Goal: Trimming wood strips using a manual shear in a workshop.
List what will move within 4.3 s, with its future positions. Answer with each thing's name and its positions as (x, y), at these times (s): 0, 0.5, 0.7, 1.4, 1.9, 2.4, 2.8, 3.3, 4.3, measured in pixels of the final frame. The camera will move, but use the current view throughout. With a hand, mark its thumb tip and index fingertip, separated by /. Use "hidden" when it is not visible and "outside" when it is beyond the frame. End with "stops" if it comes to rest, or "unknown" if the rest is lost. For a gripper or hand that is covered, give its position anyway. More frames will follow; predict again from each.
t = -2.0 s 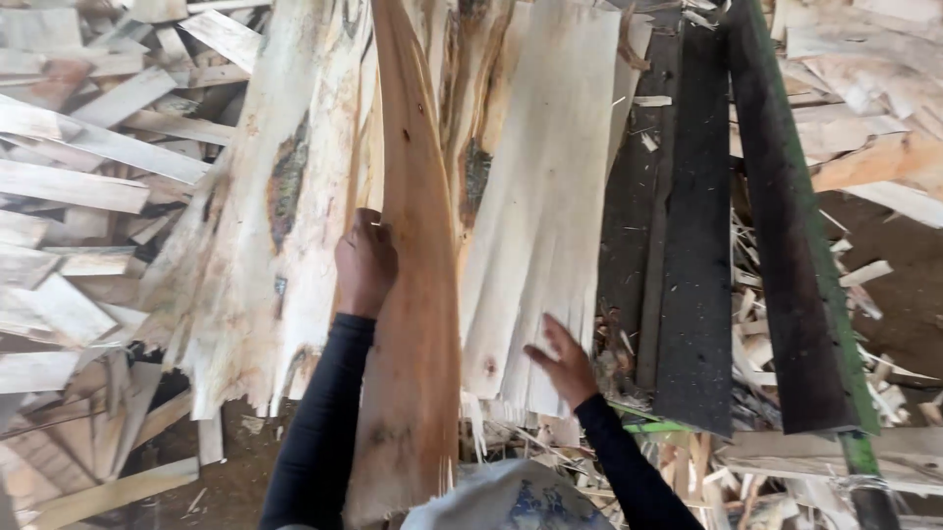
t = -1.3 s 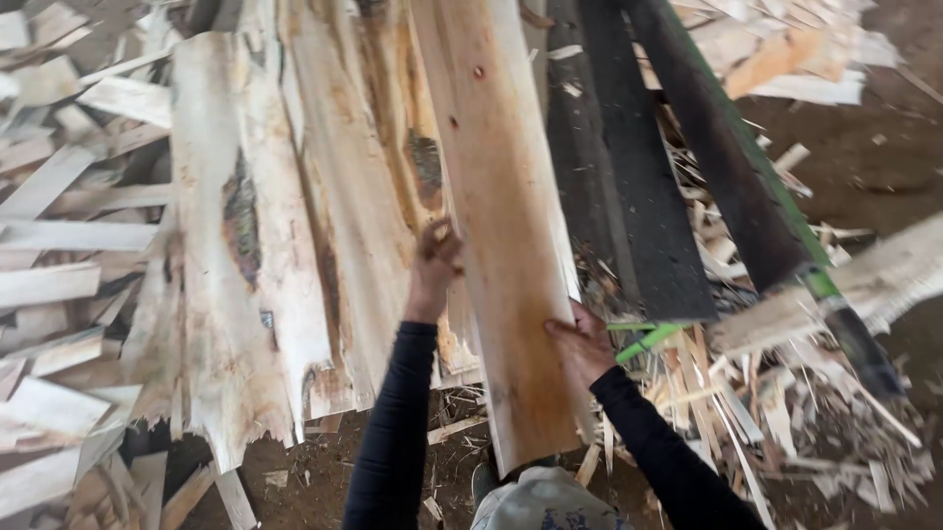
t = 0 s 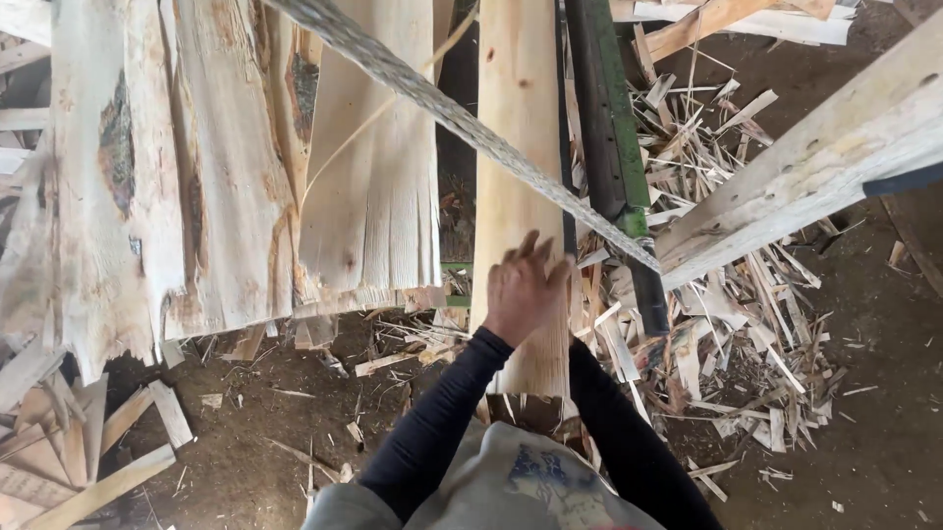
long tan wood veneer strip with knots: (520, 177) (524, 180) (522, 179) (495, 157) (520, 164) (501, 149) (514, 139) (485, 166) (513, 83)
green shear blade lever with black handle: (607, 118) (607, 118) (607, 118) (592, 126) (604, 144) (597, 148) (583, 173) (583, 167) (588, 152)
left hand: (561, 261)/(547, 241) (495, 349)/(503, 349) (501, 341)/(493, 329) (502, 316)/(470, 296) (514, 330)/(510, 320) (505, 271)/(479, 254) (502, 260)/(495, 246) (471, 326)/(439, 303) (506, 222)/(506, 217)
right hand: (543, 318)/(523, 319) (578, 367)/(570, 359) (589, 358)/(582, 348) (622, 298)/(630, 289) (614, 315)/(626, 293) (625, 304)/(629, 285) (585, 344)/(609, 315) (606, 333)/(621, 308) (605, 321)/(621, 298)

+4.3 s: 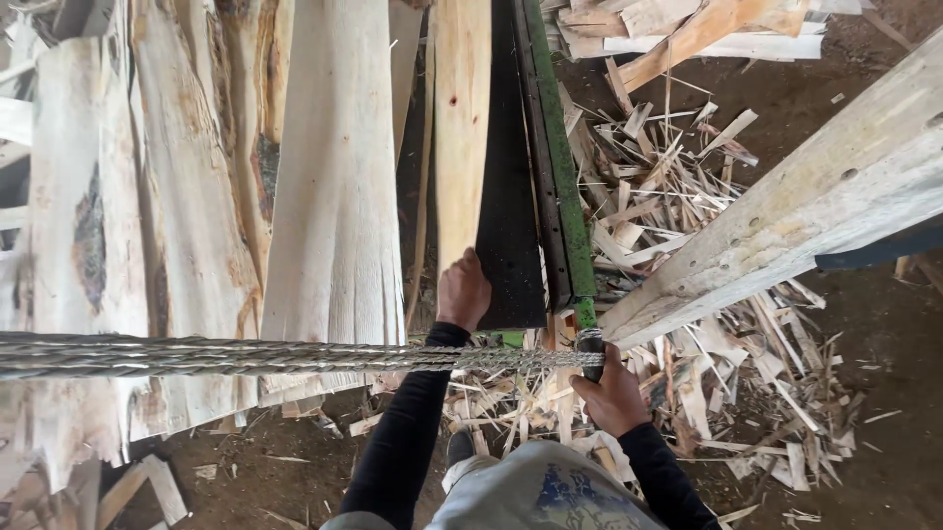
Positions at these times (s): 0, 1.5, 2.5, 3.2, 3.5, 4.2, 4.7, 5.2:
long tan wood veneer strip with knots: (463, 125) (508, 244) (502, 207) (506, 208) (504, 210) (496, 204) (488, 205) (496, 178)
green shear blade lever with black handle: (556, 177) (546, 175) (541, 178) (541, 184) (541, 188) (538, 183) (528, 194) (542, 193)
left hand: (470, 269)/(471, 262) (501, 408)/(497, 386) (501, 324)/(489, 301) (508, 332)/(496, 307) (507, 326)/(494, 304) (500, 313)/(488, 295) (500, 314)/(490, 297) (502, 267)/(493, 250)
right hand: (574, 378)/(591, 350) (574, 372)/(582, 351) (574, 378)/(575, 344) (575, 380)/(578, 345) (579, 384)/(576, 348) (581, 374)/(575, 352) (565, 383)/(572, 350) (572, 378)/(584, 347)

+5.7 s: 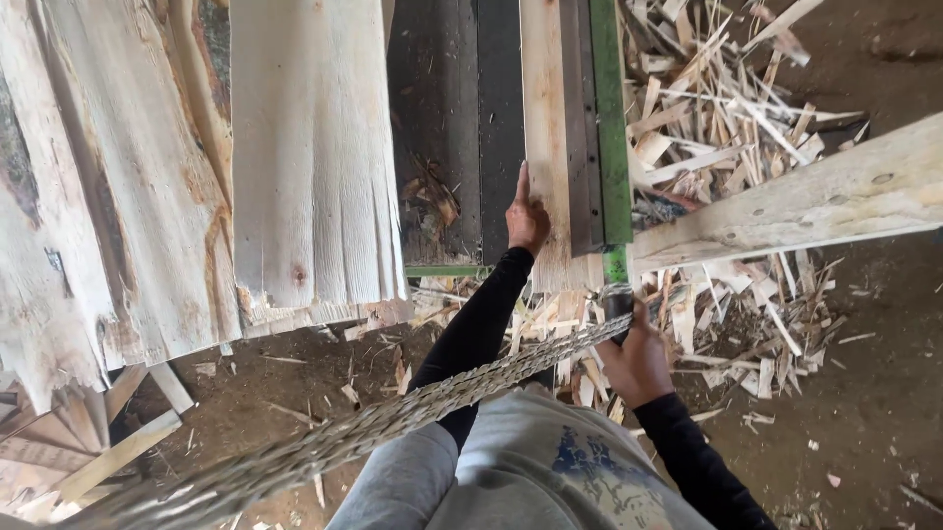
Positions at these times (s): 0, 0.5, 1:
long tan wood veneer strip with knots: (545, 88) (546, 100) (532, 118)
green shear blade lever with black handle: (601, 121) (597, 132) (578, 149)
right hand: (600, 334)/(621, 306) (595, 336)/(616, 308) (581, 335)/(598, 314)

